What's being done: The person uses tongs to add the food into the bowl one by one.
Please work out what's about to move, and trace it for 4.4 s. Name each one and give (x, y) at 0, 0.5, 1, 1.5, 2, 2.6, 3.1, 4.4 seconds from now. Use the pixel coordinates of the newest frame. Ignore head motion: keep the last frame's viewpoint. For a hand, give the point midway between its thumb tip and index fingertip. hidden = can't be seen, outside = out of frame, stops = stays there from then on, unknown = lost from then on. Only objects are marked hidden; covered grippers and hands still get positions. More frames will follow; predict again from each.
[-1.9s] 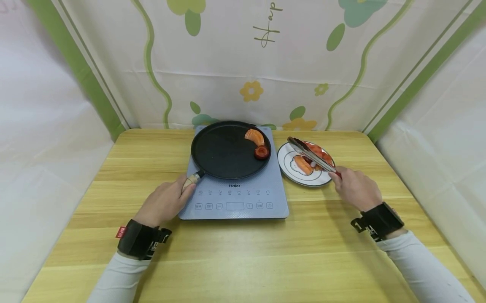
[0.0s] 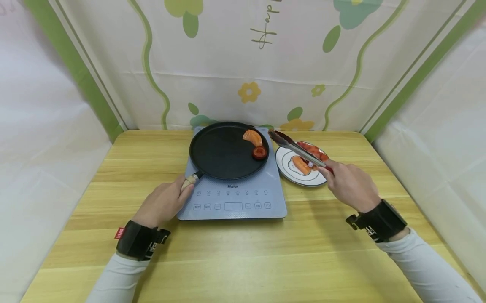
metal tongs with red handles: (301, 152) (290, 148) (281, 146) (271, 141) (264, 137) (260, 135) stops
reddish-brown chicken wing: (281, 138) (271, 136) (261, 133) (253, 130) (244, 125) (240, 125) (241, 126) (236, 127)
right hand: (322, 172) (314, 170) (300, 163) (291, 158) (282, 153) (274, 149) (273, 148) (270, 150)

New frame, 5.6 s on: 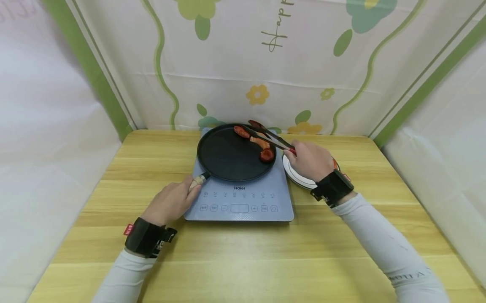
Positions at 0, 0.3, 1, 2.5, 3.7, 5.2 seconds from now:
metal tongs with red handles: (276, 141) (284, 140) (302, 147) (341, 171) (346, 183) (340, 180)
right hand: (292, 156) (302, 158) (319, 164) (369, 195) (372, 206) (366, 204)

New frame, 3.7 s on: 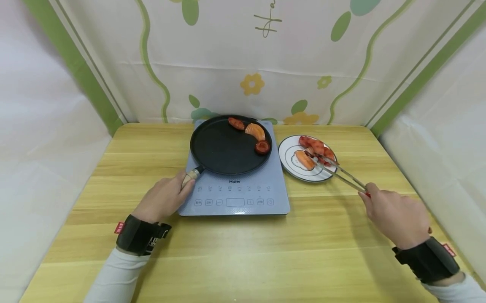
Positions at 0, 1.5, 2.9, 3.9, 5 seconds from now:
metal tongs with red handles: (344, 175) (338, 172) (331, 168) stops
right hand: (370, 198) (364, 196) (348, 190) stops

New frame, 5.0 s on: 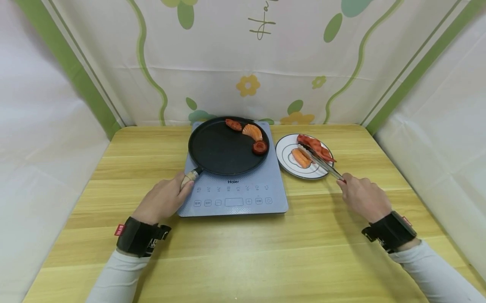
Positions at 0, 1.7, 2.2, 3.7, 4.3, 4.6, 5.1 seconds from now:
metal tongs with red handles: (325, 165) (318, 159) (313, 157) (299, 155) (290, 151) (287, 149) (280, 147)
dark purple octopus tentacle: (305, 148) (297, 141) (293, 140) (277, 138) (268, 136) (264, 134) (255, 132)
right hand: (345, 187) (341, 185) (338, 184) (325, 180) (315, 174) (310, 164) (303, 166)

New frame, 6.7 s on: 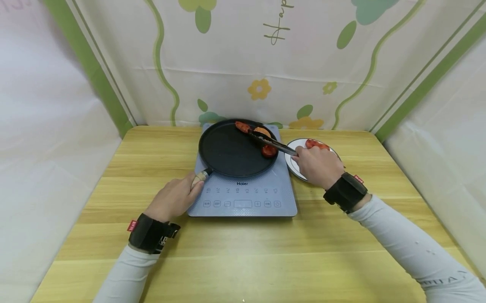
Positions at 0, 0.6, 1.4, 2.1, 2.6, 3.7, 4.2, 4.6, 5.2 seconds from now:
metal tongs with red handles: (279, 146) (279, 146) (283, 145) (290, 144) (299, 143) (328, 151) (329, 160) (330, 166) (332, 171)
right hand: (299, 162) (298, 161) (304, 164) (313, 162) (322, 163) (353, 173) (354, 183) (353, 188) (355, 194)

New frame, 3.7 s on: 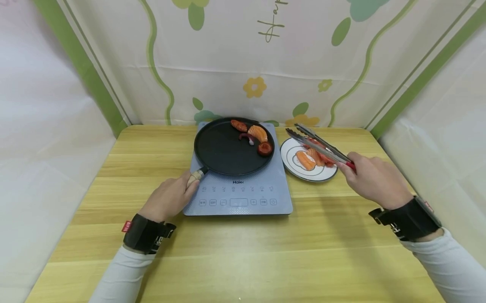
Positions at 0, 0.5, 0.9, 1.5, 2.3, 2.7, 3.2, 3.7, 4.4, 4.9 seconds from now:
metal tongs with red handles: (323, 148) (324, 157) (325, 163) (327, 169) stops
right hand: (349, 170) (349, 180) (348, 186) (350, 191) (348, 194) stops

